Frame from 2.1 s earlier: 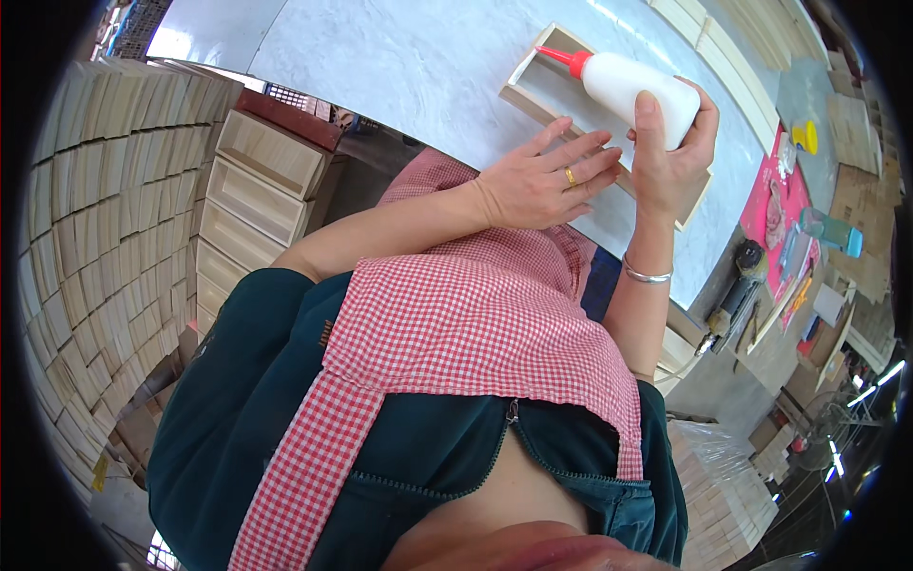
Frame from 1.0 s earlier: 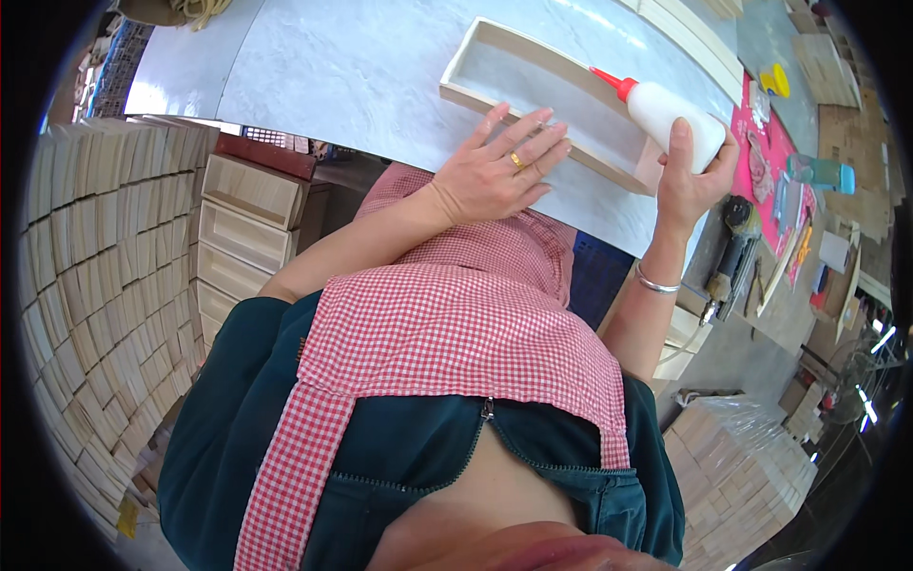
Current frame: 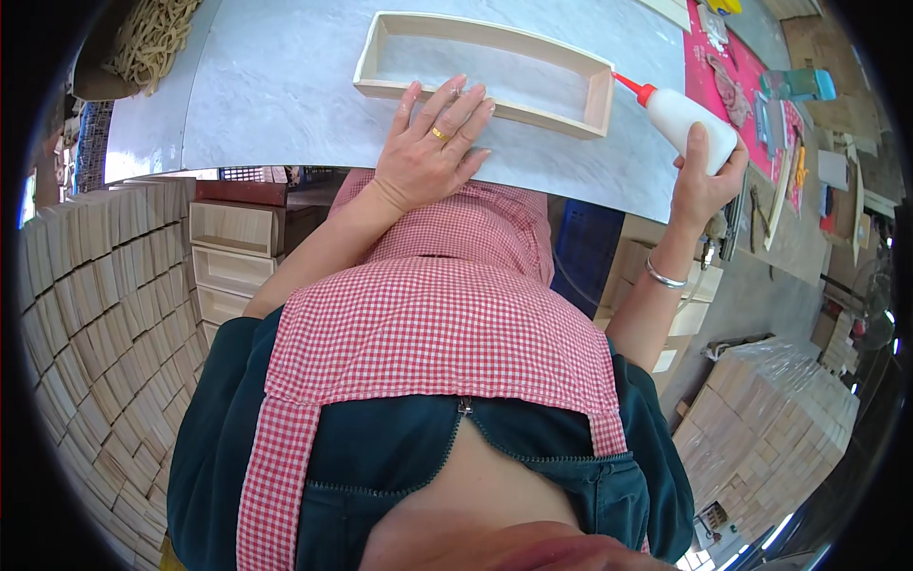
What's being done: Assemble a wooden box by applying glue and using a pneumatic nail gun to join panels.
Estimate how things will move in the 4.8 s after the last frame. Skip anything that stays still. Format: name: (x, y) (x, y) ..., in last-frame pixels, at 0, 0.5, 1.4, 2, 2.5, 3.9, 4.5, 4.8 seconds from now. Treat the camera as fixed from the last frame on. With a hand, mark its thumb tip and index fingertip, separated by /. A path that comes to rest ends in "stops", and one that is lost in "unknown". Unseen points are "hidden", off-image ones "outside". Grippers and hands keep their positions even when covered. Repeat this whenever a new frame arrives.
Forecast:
white glue bottle with red nozzle: (685, 123) (676, 171) (515, 89) (641, 154) (685, 183) hidden (717, 57) (717, 57)
thin wooden panel: hidden hidden hidden hidden hidden (676, 321) (677, 313) (694, 331)
right hand: (697, 124)/(719, 127) (692, 170)/(713, 162) (510, 87)/(550, 64) (650, 154)/(678, 146) (699, 187)/(716, 184) (699, 327)/(687, 332) (662, 297)/(654, 326) (670, 314)/(667, 341)

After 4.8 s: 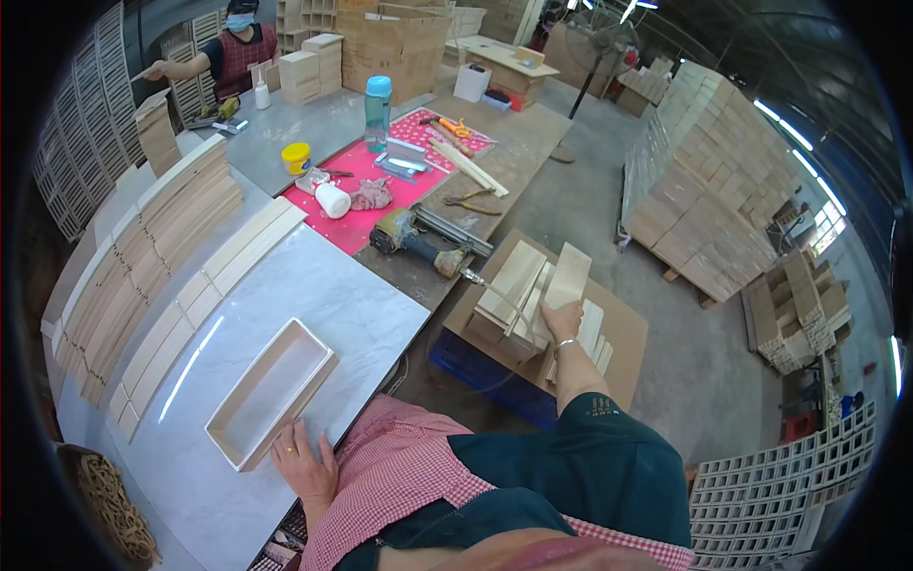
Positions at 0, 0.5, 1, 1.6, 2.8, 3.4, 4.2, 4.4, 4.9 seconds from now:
thin wooden panel: (566, 280) (591, 330) (584, 298) (564, 257) (548, 266) stops
right hand: (543, 303)/(570, 309) (569, 349)/(599, 352) (564, 322)/(591, 321) (545, 284)/(569, 280) (532, 295)/(556, 286) stops

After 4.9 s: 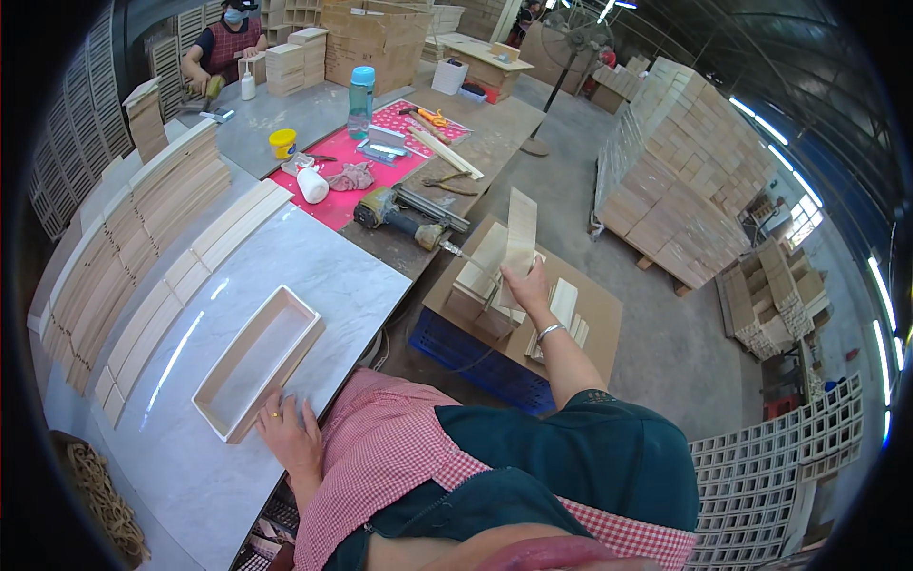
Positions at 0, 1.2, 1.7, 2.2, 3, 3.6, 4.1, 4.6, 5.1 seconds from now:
thin wooden panel: (519, 240) (301, 345) (286, 392) (278, 387) (308, 385) (318, 384) (321, 381) (332, 386) (336, 389)
left hand: (304, 406)/(292, 401) (251, 409)/(251, 392) (224, 459)/(227, 443) (211, 454)/(216, 435) (237, 450)/(242, 431) (243, 450)/(248, 431) (239, 441)/(244, 422) (249, 447)/(255, 427) (254, 451)/(258, 427)
right hand: (504, 268)/(526, 261) (373, 354)/(326, 285) (343, 332)/(311, 277) unknown

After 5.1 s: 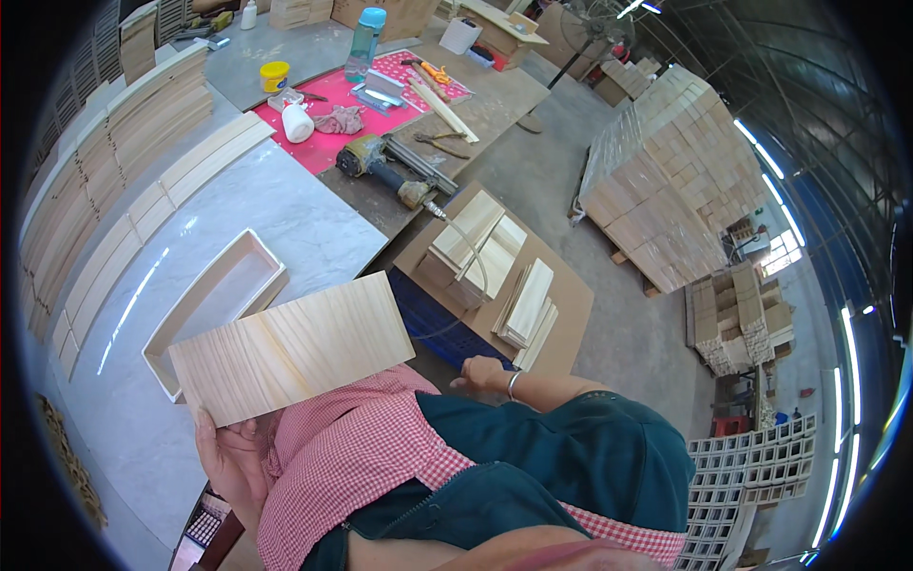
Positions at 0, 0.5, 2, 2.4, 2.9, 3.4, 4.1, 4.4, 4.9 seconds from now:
thin wooden panel: (292, 350) (275, 354) (200, 314) (207, 325) (202, 329) (209, 312) (211, 310) (212, 305) (209, 316)
left hand: (202, 415)/(208, 387) (222, 412)/(230, 390) (184, 396)/(173, 394) (181, 397)/(171, 397) (180, 400)/(170, 398) (178, 405)/(169, 403) (180, 418)/(165, 410) (180, 390)/(147, 366) (268, 301)/(244, 273)
right hand: (460, 383)/(471, 382) (412, 221)/(415, 214) (256, 280)/(204, 243) (260, 278)/(215, 254) (226, 287)/(215, 256) (309, 253)/(310, 247) (293, 268)/(300, 267) (342, 262)/(358, 265) (269, 236)/(277, 240)

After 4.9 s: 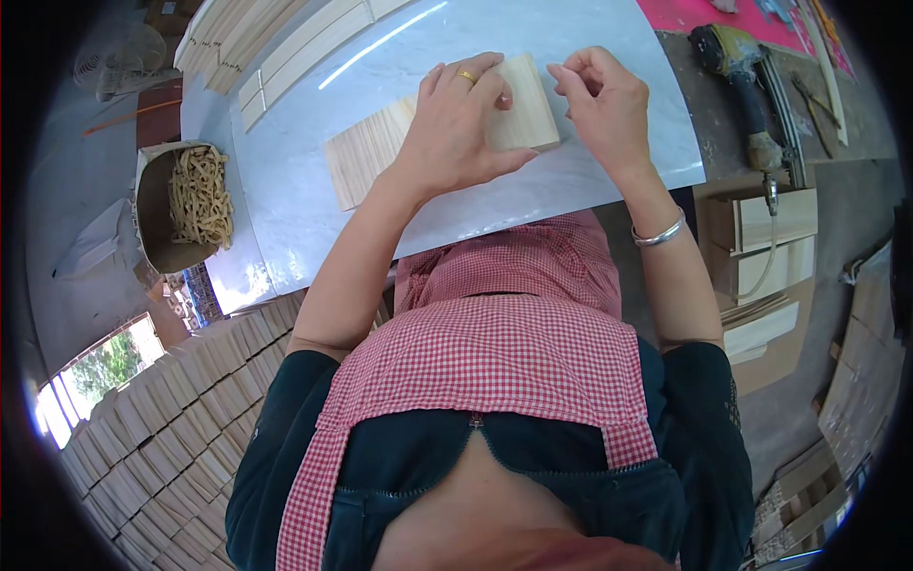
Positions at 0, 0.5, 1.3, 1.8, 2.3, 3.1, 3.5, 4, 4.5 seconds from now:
rectangular wooden box frame: hidden hidden hidden (440, 182) (420, 183) (415, 189) hidden hidden hidden
thin wooden panel: (435, 128) (431, 132) (439, 135) (446, 130) (451, 121) (453, 122) (455, 124) (462, 127) (468, 127)
yellow pneumatic nail gun: (747, 89) (747, 89) (747, 89) (755, 78) (686, 124) (650, 131) (624, 83) (618, 64) (579, 13)
left hand: (520, 152)/(502, 108) (527, 153)/(502, 108) (532, 147)/(505, 108) (538, 121)/(514, 79) (547, 127)/(522, 89) (545, 124)/(516, 84) (545, 122)/(517, 76) (549, 115)/(516, 68) (546, 115)/(516, 68)
right hand: (559, 78)/(568, 87) (529, 78)/(540, 82) (638, 64)/(645, 69) (748, 99)/(767, 100) (679, 157)/(697, 154) (636, 165)/(661, 187) (615, 121)/(644, 144) (614, 96)/(652, 125) (576, 48)/(621, 63)

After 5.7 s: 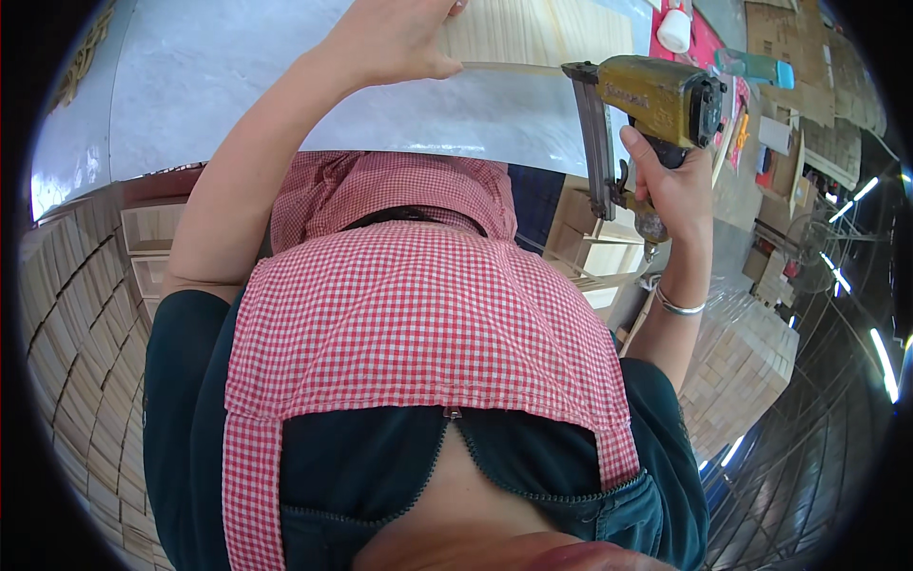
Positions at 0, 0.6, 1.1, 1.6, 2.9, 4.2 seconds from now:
rectangular wooden box frame: (514, 69) (498, 66) (418, 39) (418, 36) (416, 28) (417, 22)
thin wooden panel: (531, 31) (518, 30) (506, 18) (505, 13) (468, 22) (506, 32)
yellow pneumatic nail gun: (649, 114) (661, 111) (561, 98) (553, 104) outside (652, 36)
left hand: (449, 69)/(447, 24) (431, 74)/(429, 23) (427, 78)/(427, 20) (437, 76)/(437, 6) (447, 53)/outside (511, 60)/(525, 22)
right hand: (627, 137)/(636, 152) (625, 129)/(634, 141) (533, 139)/(552, 124) (514, 135)/(539, 138) (539, 17)/(568, 21) (634, 55)/(650, 73)

